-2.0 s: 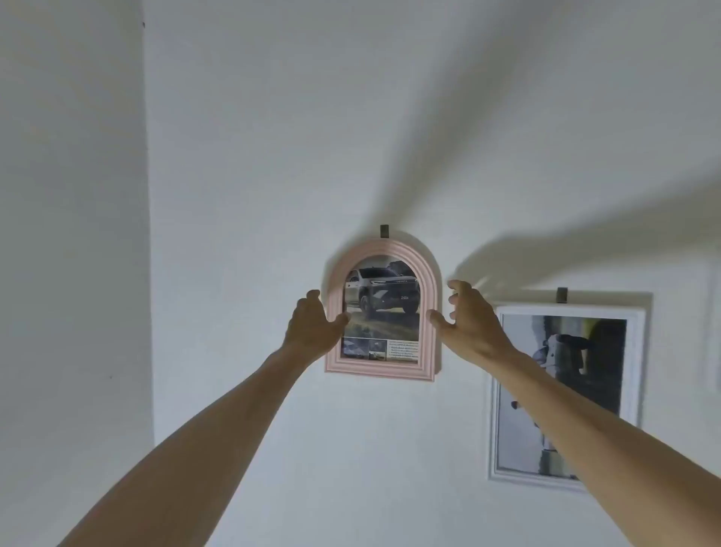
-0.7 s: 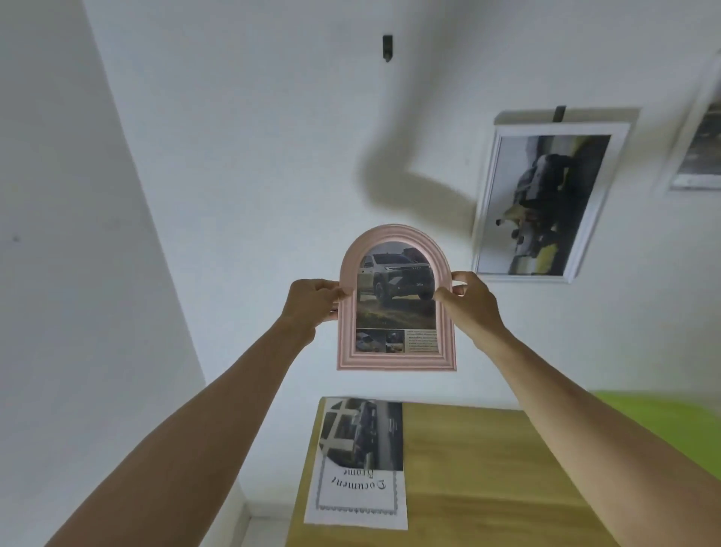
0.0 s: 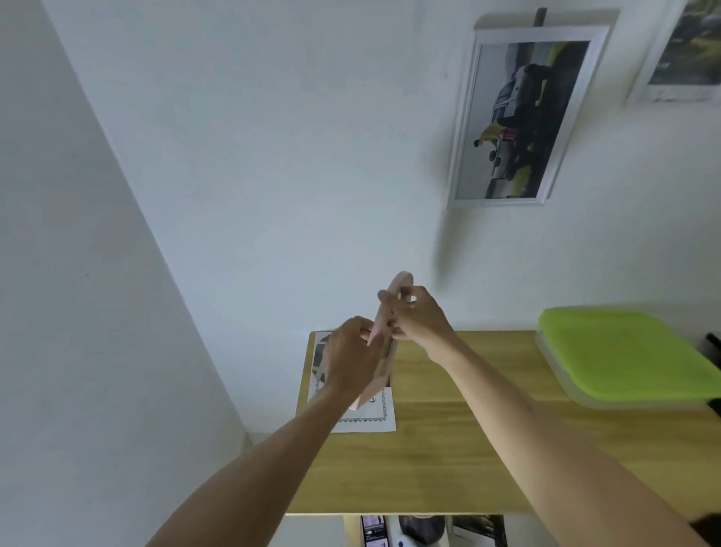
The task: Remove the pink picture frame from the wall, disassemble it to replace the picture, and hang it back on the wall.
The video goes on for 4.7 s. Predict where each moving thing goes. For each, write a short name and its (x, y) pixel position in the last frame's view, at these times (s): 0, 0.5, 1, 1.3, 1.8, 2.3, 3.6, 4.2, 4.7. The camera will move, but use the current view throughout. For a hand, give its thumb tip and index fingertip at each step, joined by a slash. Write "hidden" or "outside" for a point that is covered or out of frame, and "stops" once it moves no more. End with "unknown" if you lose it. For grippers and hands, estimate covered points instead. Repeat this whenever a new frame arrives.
pink arched picture frame: (383, 338) (415, 356) (436, 358) (437, 368) (437, 387) (437, 404) (435, 391) (429, 409) (432, 412)
arched brown backing board: hidden (416, 356) (437, 357) (439, 367) (439, 386) (446, 401) (464, 374) (513, 385) (521, 383)
arched print of white truck with car interior on reverse: hidden hidden hidden hidden hidden hidden (414, 387) (433, 402) (437, 405)
left hand: (382, 330)/(378, 334) (406, 339)/(391, 319) (399, 351)/(395, 319) (401, 366)/(397, 332) (404, 375)/(403, 344) (408, 390)/(410, 358) (410, 407)/(392, 372) (405, 420)/(389, 385) (408, 420)/(394, 386)
right hand: (383, 294)/(394, 295) (451, 333)/(443, 314) (477, 324)/(463, 305) (454, 324)/(444, 306) (462, 335)/(448, 324) (463, 335)/(460, 339) (498, 376)/(498, 375) (550, 389)/(553, 385) (523, 400)/(524, 380)

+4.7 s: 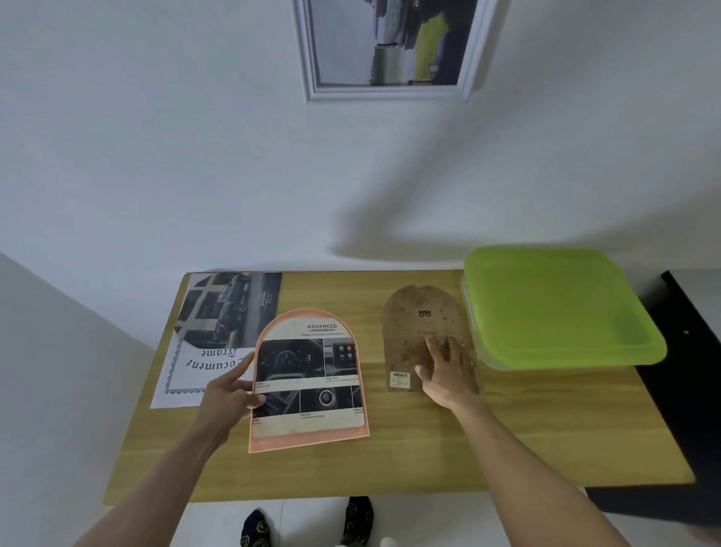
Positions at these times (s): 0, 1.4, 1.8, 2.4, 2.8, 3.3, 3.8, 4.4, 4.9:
pink arched picture frame: (308, 381) (323, 371) stops
arched print of white truck with car interior on reverse: (308, 378) (317, 369) (313, 369) (343, 388) (431, 422) (542, 434) (542, 431) (540, 422) (540, 422)
left hand: (260, 403)/(254, 357) (301, 400)/(283, 370) (292, 382)/(274, 357) (292, 408)/(293, 383) (381, 438)/(386, 402) (499, 449)/(492, 417) (527, 463)/(513, 414) (504, 443)/(488, 405) (356, 389)/(339, 365)
right hand: (420, 364)/(431, 338) (327, 389)/(344, 376) (332, 397)/(348, 372) (375, 395)/(384, 375) (469, 441)/(473, 407) (580, 447)/(578, 418) (563, 444)/(562, 413) (549, 434)/(554, 411) (407, 384)/(410, 363)

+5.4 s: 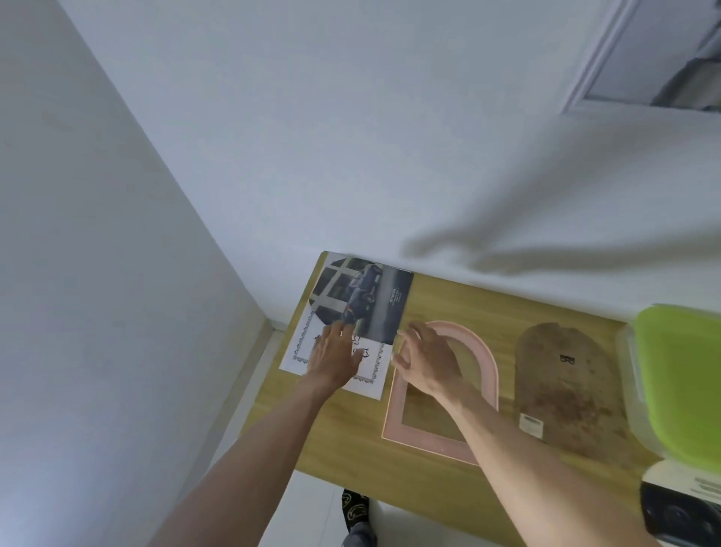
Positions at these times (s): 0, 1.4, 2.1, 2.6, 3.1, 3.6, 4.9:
arched print of dark pickup truck: (360, 299) (372, 273) (457, 327) (446, 391) (446, 392) (445, 391) (477, 424)
left hand: (362, 347)/(351, 322) (344, 275)/(334, 243) (404, 324)/(412, 295) (405, 387)/(404, 355) (398, 384)/(396, 380) (387, 379)/(394, 376) (533, 413)/(521, 394)
right hand: (395, 353)/(401, 330) (409, 278)/(395, 261) (496, 346)/(511, 319) (479, 407)/(495, 387) (488, 407)/(488, 388) (487, 408)/(488, 386) (608, 448)/(627, 437)

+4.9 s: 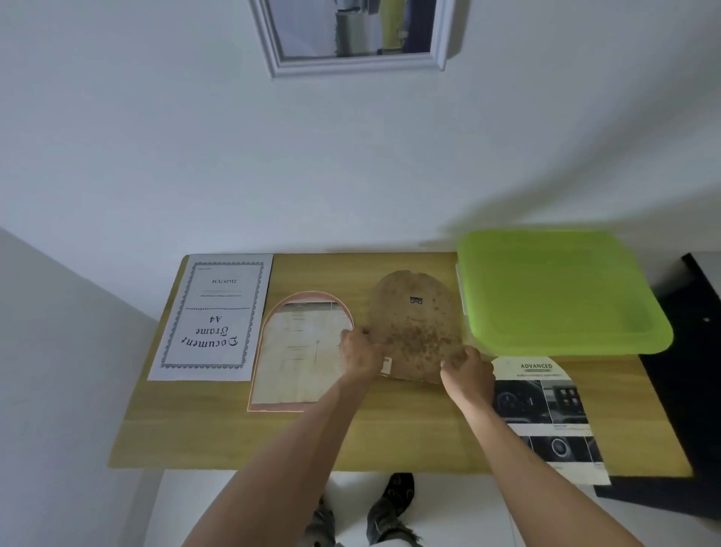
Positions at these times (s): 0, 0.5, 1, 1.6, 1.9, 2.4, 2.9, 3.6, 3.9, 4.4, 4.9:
pink arched picture frame: (302, 352) (302, 352) (302, 352) (302, 352) (302, 352) (302, 352) (302, 352) (302, 359) (306, 347) (279, 290) (328, 296)
arched brown backing board: (415, 328) (333, 326) (299, 346) (299, 361) (296, 360) (303, 359) (304, 358) (300, 359) (304, 347) (284, 290) hidden
arched print of dark pickup truck: (302, 354) (302, 354) hidden hidden hidden hidden hidden hidden hidden hidden (319, 282)
left hand: (378, 351)/(372, 338) (290, 358)/(289, 341) (257, 379)/(252, 362) (256, 388)/(255, 372) (242, 384)/(250, 380) (271, 352)/(290, 305) (275, 361)/(295, 303) (271, 363)/(277, 332) (267, 345)/(254, 318) (252, 291)/(244, 260) (358, 332)/(343, 287)
right hand: (444, 361)/(464, 348) (368, 361)/(384, 327) (336, 384)/(351, 350) (339, 399)/(348, 385) (340, 396)/(347, 400) (339, 392)/(328, 310) (338, 392)/(325, 308) (335, 379)/(349, 350) (342, 365)/(356, 348) (309, 286)/(328, 263) (360, 247)/(361, 213)

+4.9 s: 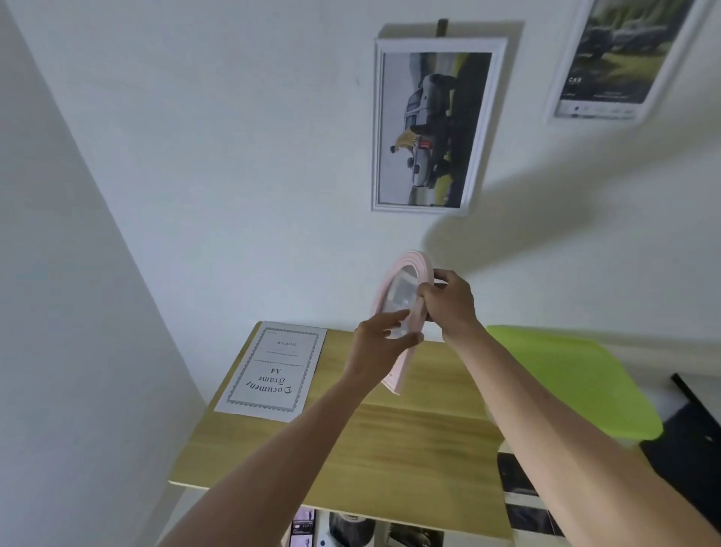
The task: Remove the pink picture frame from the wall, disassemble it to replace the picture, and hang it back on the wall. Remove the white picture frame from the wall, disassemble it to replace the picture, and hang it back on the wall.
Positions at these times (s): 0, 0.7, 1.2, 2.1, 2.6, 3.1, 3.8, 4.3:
pink arched picture frame: (401, 319) (364, 216) (298, 105) (276, 59) stops
arched print of dark pickup truck: (399, 307) (365, 216) (301, 107) (278, 60) (280, 61) (275, 60) stops
left hand: (421, 335)/(412, 312) (322, 190)/(312, 175) (247, 66)/(236, 53) (224, 25)/(222, 15) (227, 27)/(219, 4) (225, 27)/outside (369, 77)/(356, 49) (380, 115)/(374, 103)
right hand: (423, 291)/(424, 276) (409, 167)/(411, 152) (328, 61)/(335, 31) (306, 16)/outside (308, 25)/outside (306, 22)/outside (456, 57)/(490, 23) (478, 118)/(500, 81)

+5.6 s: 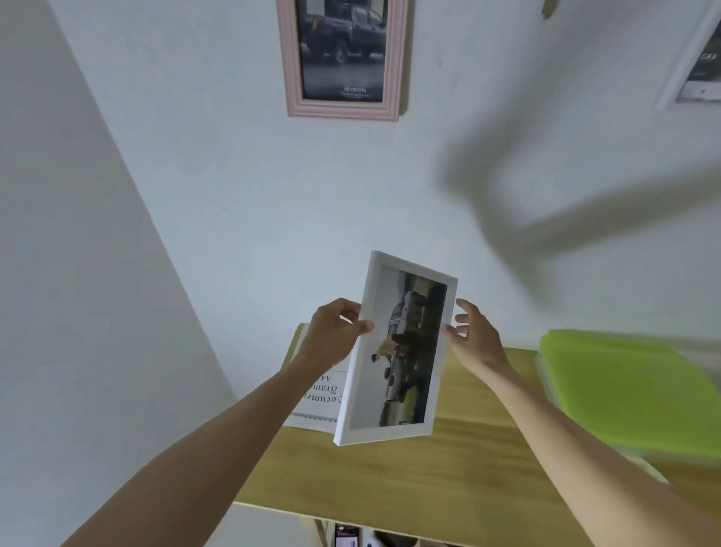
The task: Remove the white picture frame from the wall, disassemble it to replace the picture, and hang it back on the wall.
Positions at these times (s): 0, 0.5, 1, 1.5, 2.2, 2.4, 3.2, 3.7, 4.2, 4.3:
white rectangular picture frame: (398, 348) (395, 366) (416, 383) (421, 410) (408, 424) stops
rectangular brown backing board: hidden hidden (416, 383) (422, 407) (410, 421) (410, 420) (410, 418) (408, 413) (457, 416) (471, 415)
rectangular print of man and car: (400, 348) hidden hidden hidden hidden hidden hidden hidden (385, 404) (385, 404)
left hand: (373, 323)/(364, 315) (412, 345)/(400, 333) (373, 341)/(357, 328) (383, 377)/(376, 375) (369, 399)/(373, 403) (376, 414)/(371, 404) (369, 421)/(366, 422) (366, 414)/(365, 418) (429, 415)/(418, 406) (451, 424)/(432, 401)
right hand: (444, 325)/(456, 302) (403, 294)/(414, 289) (473, 326)/(464, 317) (466, 365)/(461, 360) (453, 401)/(453, 388) (454, 411)/(451, 398) (447, 434)/(444, 438) (443, 427)/(449, 423) (487, 433)/(501, 422) (502, 436)/(514, 425)

